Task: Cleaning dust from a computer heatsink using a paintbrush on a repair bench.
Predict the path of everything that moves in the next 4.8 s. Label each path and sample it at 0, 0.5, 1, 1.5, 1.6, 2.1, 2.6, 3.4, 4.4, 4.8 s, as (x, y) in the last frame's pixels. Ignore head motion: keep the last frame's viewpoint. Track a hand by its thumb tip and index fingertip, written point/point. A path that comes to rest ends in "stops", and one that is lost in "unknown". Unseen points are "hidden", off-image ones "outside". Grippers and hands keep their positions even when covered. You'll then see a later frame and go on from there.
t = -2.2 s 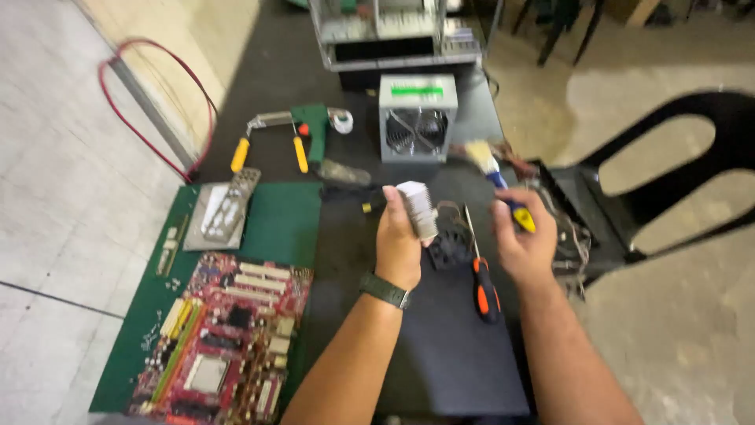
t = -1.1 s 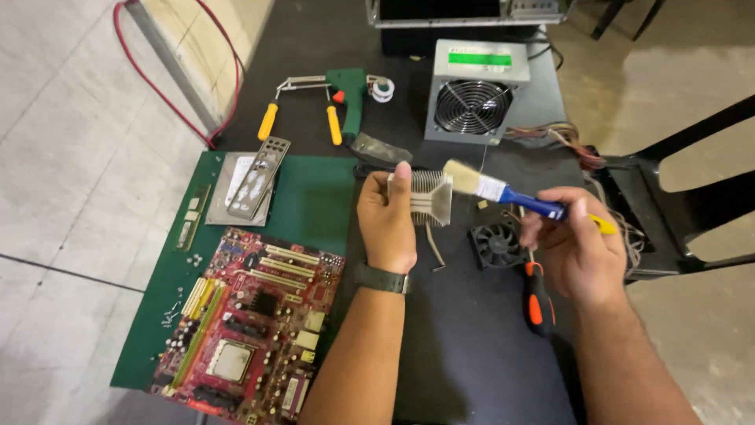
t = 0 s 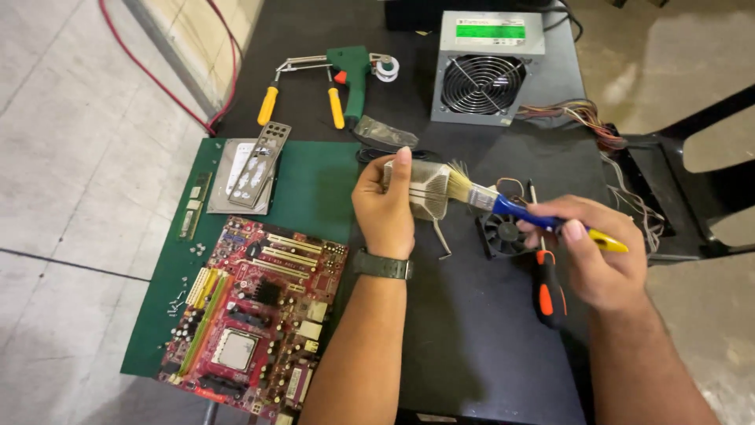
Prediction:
silver finned aluminum heatsink: (420, 190) (427, 193) (428, 194) (424, 194) (428, 193) (426, 190) (429, 193) (437, 198) (437, 172) (428, 162)
paintbrush with blue and yellow handle: (528, 215) (539, 208) (537, 209) (535, 206) (535, 211) (525, 230) (535, 233) (544, 215) (571, 187) (542, 204)
left hand: (402, 154)/(407, 165) (410, 156)/(414, 172) (412, 156)/(413, 171) (403, 155)/(410, 174) (407, 154)/(413, 171) (408, 155)/(412, 176) (415, 156)/(414, 176) (422, 159)/(424, 181) (426, 167)/(412, 165) (419, 153)/(413, 142)
right hand: (569, 225)/(534, 213) (576, 205)/(548, 202) (575, 205)/(545, 203) (563, 203)/(537, 203) (559, 208)/(534, 205) (563, 230)/(532, 228) (584, 234)/(548, 227) (588, 208)/(554, 208) (613, 179)/(584, 179) (576, 208)/(549, 191)

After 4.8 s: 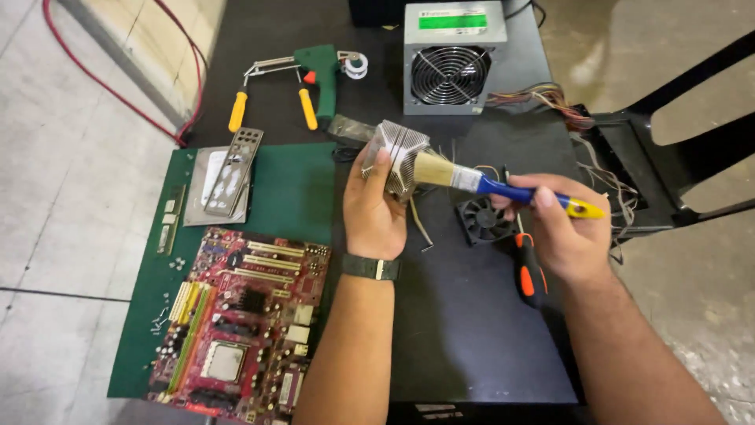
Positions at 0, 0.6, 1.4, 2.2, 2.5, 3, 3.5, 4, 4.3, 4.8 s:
silver finned aluminum heatsink: (395, 158) (404, 159) (411, 162) (399, 158) (408, 159) (402, 158) (409, 162) (410, 162) (408, 162) (416, 184)
left hand: (385, 150)/(379, 140) (389, 154)/(387, 140) (393, 157)/(398, 147) (385, 156)/(372, 134) (389, 158)/(393, 134) (389, 158)/(371, 139) (394, 161)/(376, 146) (398, 158)/(385, 140) (394, 157)/(396, 145) (391, 153)/(405, 163)
right hand: (538, 192)/(513, 177) (525, 185)/(505, 175) (533, 188)/(507, 180) (543, 205)/(513, 192) (539, 188)/(512, 181) (535, 204)/(508, 193) (539, 206)/(512, 195) (532, 192)/(507, 181) (522, 186)/(501, 179) (520, 199)/(501, 190)

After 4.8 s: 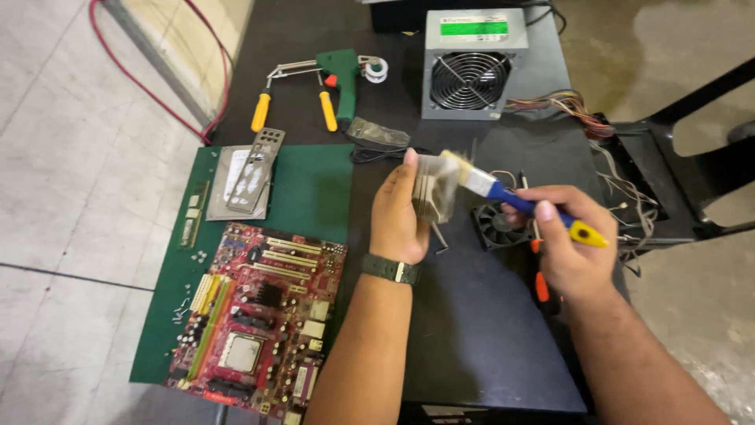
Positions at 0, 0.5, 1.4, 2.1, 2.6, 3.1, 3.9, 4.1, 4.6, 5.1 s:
silver finned aluminum heatsink: (433, 187) (408, 182) (401, 192) (413, 201) (404, 198) (412, 202) (411, 199) stops
paintbrush with blue and yellow handle: (520, 204) (546, 180) (474, 253) (493, 233) (485, 243) (503, 231) (503, 243) (501, 210) (492, 245) (491, 248)
left hand: (410, 156)/(423, 166) (380, 161)/(410, 163) (361, 159)/(392, 180) (379, 157)/(399, 184) (357, 163)/(397, 183) (360, 161)/(398, 186) (363, 164)/(402, 184) (360, 163)/(399, 180) (354, 161)/(391, 178) (359, 159)/(392, 179)
right hand: (537, 204)/(519, 195) (575, 178)/(554, 175) (484, 276)/(471, 255) (499, 236)/(480, 225) (499, 254)/(481, 245) (515, 242)/(495, 231) (512, 249)/(490, 241) (505, 217)/(492, 208) (503, 246)/(481, 244) (500, 246)/(475, 247)

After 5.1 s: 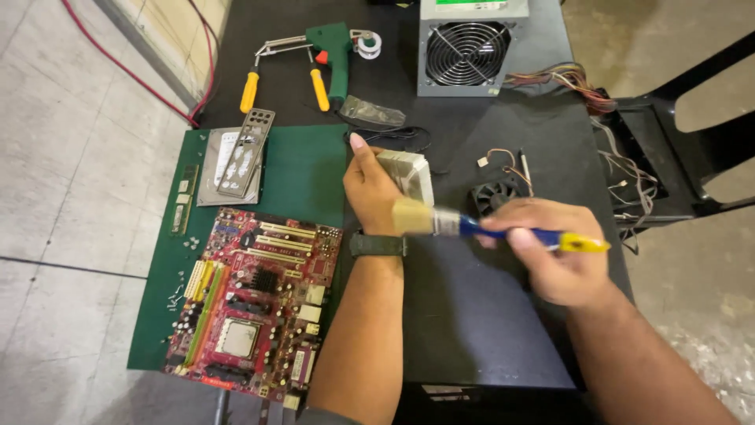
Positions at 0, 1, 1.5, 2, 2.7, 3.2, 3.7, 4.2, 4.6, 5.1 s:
silver finned aluminum heatsink: (407, 177) (408, 181) (407, 179) (412, 181) (413, 182) (411, 183) (419, 187) stops
paintbrush with blue and yellow handle: (495, 230) (506, 191) (514, 198) (510, 189) (510, 214) (527, 233) (540, 190) (539, 235) (542, 225) (544, 233)
left hand: (356, 139)/(390, 159) (362, 141)/(399, 161) (356, 140)/(387, 168) (359, 141)/(397, 161) (351, 151)/(395, 167) (351, 146)/(389, 167) (363, 148)/(399, 170) stops
right hand: (505, 228)/(478, 230) (514, 191)/(498, 181) (532, 200)/(506, 193) (521, 196)/(499, 186) (523, 226)/(503, 212) (538, 230)/(519, 231) (569, 211)/(547, 190) (558, 232)/(542, 234) (559, 224)/(533, 216) (562, 232)/(539, 230)

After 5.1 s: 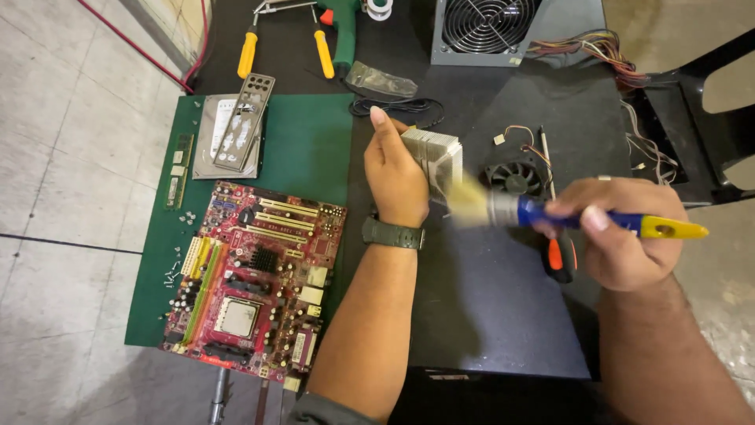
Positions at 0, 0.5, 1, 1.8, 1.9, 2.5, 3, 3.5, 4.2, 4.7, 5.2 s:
silver finned aluminum heatsink: (434, 162) (431, 163) (430, 164) (427, 157) (432, 161) (437, 156) (439, 136) (452, 123) (433, 113) (411, 138) (392, 157)
paintbrush with blue and yellow handle: (566, 216) (567, 220) (569, 221) (543, 212) (549, 187) (544, 199) (626, 165) (593, 162) (551, 186) (523, 208) (494, 211)
left hand: (375, 116)/(412, 143) (371, 116)/(408, 142) (372, 118)/(411, 144) (365, 117)/(408, 140) (368, 116)/(410, 139) (384, 108)/(407, 150) (377, 110)/(446, 104) (444, 116)/(440, 84) (419, 109)/(420, 103) (373, 122)/(393, 104) (346, 121)/(387, 130)
right hand: (588, 216)/(561, 213) (584, 214)/(564, 215) (586, 221)/(560, 211) (561, 216)/(534, 206) (564, 184)/(541, 179) (563, 193)/(543, 189) (664, 200)/(652, 172) (622, 182)/(606, 163) (609, 216)/(555, 173) (570, 229)/(525, 200) (513, 238)/(494, 211)

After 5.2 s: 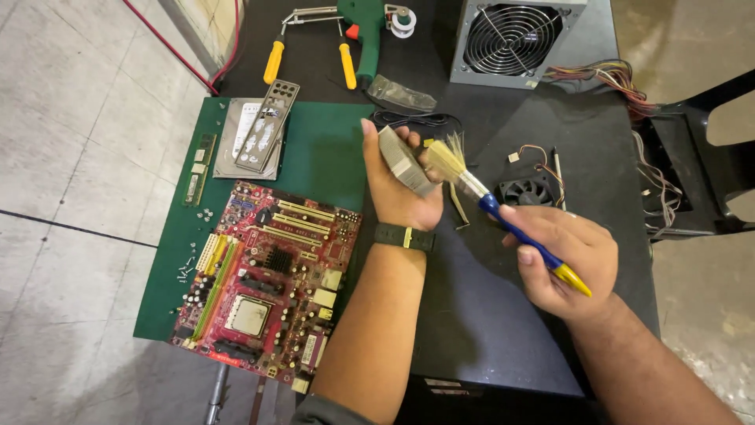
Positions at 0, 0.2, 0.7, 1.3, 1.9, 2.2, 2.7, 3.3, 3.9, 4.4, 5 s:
silver finned aluminum heatsink: (406, 162) (404, 164) (407, 165) (438, 149) (426, 156) (433, 155) (439, 164) (433, 158) (432, 156) (438, 146) (444, 142)
paintbrush with blue and yellow handle: (505, 217) (469, 249) (519, 208) (528, 212) (516, 216) (500, 228) (540, 210) (522, 213) (528, 198) (556, 182) (506, 221)
left hand: (364, 124)/(403, 136) (372, 128)/(411, 137) (377, 124)/(407, 147) (389, 109)/(414, 146) (378, 111)/(401, 156) (385, 113)/(416, 148) (397, 108)/(414, 150) (387, 108)/(398, 164) (385, 106)/(401, 158) (384, 115)/(411, 139) (421, 133)/(435, 122)
right hand: (523, 244)/(505, 217) (476, 277)/(464, 254) (534, 231)/(515, 210) (558, 224)/(527, 210) (533, 224)/(509, 213) (523, 237)/(497, 227) (569, 206)/(535, 203) (540, 211)/(513, 210) (539, 198)/(517, 192) (570, 188)/(551, 174) (513, 228)/(493, 220)

